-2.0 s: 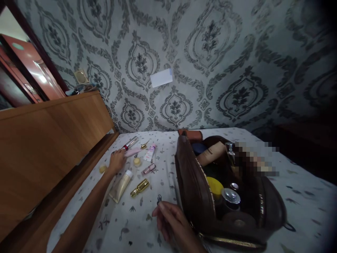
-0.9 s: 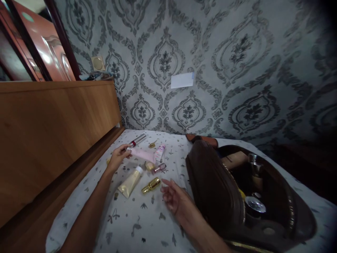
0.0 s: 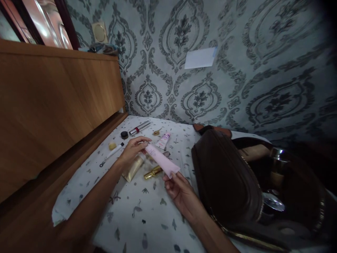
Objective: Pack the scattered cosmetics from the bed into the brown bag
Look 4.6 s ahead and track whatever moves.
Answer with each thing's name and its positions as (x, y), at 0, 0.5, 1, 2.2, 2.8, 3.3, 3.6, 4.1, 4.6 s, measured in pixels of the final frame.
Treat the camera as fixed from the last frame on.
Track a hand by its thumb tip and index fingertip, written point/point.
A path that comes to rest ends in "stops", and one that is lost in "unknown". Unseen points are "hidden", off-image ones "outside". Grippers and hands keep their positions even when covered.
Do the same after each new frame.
pale pink tube with silver cap: (161, 160) (159, 162) (162, 163) (160, 164) (171, 165) (242, 115) (323, 127) (253, 144) (233, 148)
left hand: (149, 144)/(151, 141) (149, 145)/(150, 140) (149, 144)/(149, 140) (154, 146)/(155, 140) (173, 146)/(169, 137) (290, 84)/(253, 77) outside (281, 141)/(269, 136) (249, 146)/(246, 143)
right hand: (173, 172)/(169, 171) (171, 175)/(170, 165) (169, 175)/(169, 170) (162, 184)/(167, 169) (181, 180)/(171, 175) (181, 171)/(172, 177) (175, 170)/(170, 177) (179, 173)/(171, 176) (180, 173)/(173, 177)

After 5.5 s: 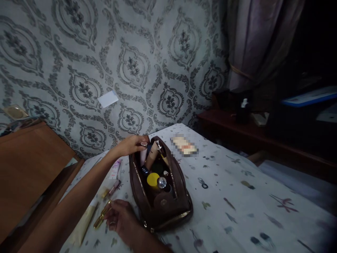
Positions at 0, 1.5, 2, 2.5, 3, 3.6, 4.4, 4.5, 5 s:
small gold makeup applicator with thin handle: (110, 165) (110, 165) (110, 165) (110, 165) (109, 165) (109, 165) (98, 191) (96, 196) (95, 204)

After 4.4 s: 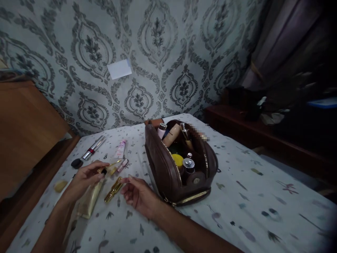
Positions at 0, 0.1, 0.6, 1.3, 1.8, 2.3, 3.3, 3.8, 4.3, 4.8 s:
small gold makeup applicator with thin handle: (111, 168) (111, 173) (114, 180) (105, 165) (162, 141) (184, 139) (188, 143) (189, 148) (184, 145) (184, 145)
left hand: (104, 174)/(108, 165) (106, 179)/(111, 169) (112, 188)/(118, 175) (101, 167)/(99, 161) (163, 142)/(163, 137) (188, 142)/(184, 140) (195, 147)/(189, 143) (194, 140)/(190, 141) (166, 136)/(169, 140) (116, 170)/(120, 172)
right hand: (127, 173)/(121, 182) (128, 171)/(122, 184) (124, 178)/(124, 188) (129, 172)/(124, 186) (130, 175)/(124, 186) (126, 178)/(121, 185) (127, 178)/(123, 183) (127, 181)/(124, 185) (128, 176)/(124, 187) (124, 176)/(123, 185)

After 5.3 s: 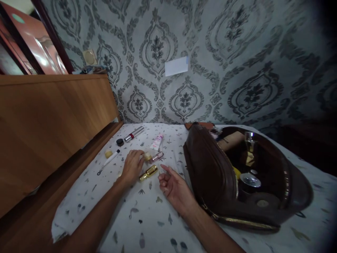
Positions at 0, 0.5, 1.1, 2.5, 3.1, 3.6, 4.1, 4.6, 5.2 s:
small cream jar with gold lid: (147, 157) (145, 157) (143, 156) (159, 166) (149, 157) (144, 157) stops
left hand: (143, 158)/(145, 156) (142, 161)/(148, 154) (144, 159)/(143, 156) (161, 171)/(161, 162) (151, 161)/(151, 155) (146, 159)/(147, 155) unknown

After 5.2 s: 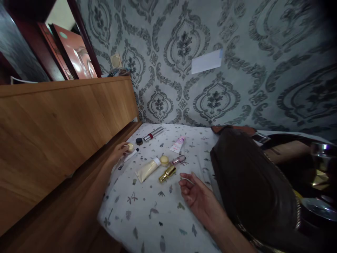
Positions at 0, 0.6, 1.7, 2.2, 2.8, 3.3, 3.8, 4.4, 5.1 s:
small cream jar with gold lid: (130, 148) (144, 159) stops
foundation bottle with black cap: (139, 141) (139, 141) (149, 144) (184, 173) (189, 175) (218, 156) (309, 155) (301, 167) hidden
left hand: (131, 145)/(132, 145) (145, 155)/(145, 156) (150, 137)/(150, 144) (182, 175)/(186, 164) (188, 178)/(191, 167) (217, 157)/(217, 144) (308, 163)/(322, 154) (305, 181)/(307, 159) (300, 183)/(301, 168)
right hand: (190, 174)/(183, 175) (189, 173)/(182, 175) (189, 172)/(183, 175) (190, 172)/(182, 172) (199, 175)/(189, 173) (196, 168)/(187, 176) (194, 169)/(187, 176) stops

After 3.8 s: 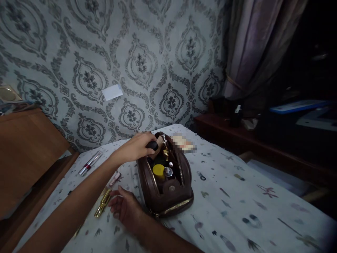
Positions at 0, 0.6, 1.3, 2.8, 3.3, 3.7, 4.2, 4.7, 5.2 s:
small cream jar with gold lid: hidden hidden hidden (97, 186) (110, 192) (109, 196) (110, 193) (112, 187) (112, 171)
foundation bottle with black cap: (152, 147) (160, 152) hidden (159, 157) stops
left hand: (153, 151)/(157, 144) (162, 159)/(162, 146) (162, 161)/(162, 151) (97, 190)/(98, 184) (105, 202)/(107, 187) (105, 202)/(108, 190) (105, 196)/(109, 184) (108, 192)/(114, 179) (111, 173)/(113, 164)
right hand: (117, 184)/(110, 195) (116, 183)/(111, 196) (115, 185)/(112, 195) (114, 189)/(110, 193) (109, 192)/(109, 193) (111, 191)/(109, 197) (113, 187)/(108, 197) (115, 183)/(113, 192) (115, 186)/(111, 194)

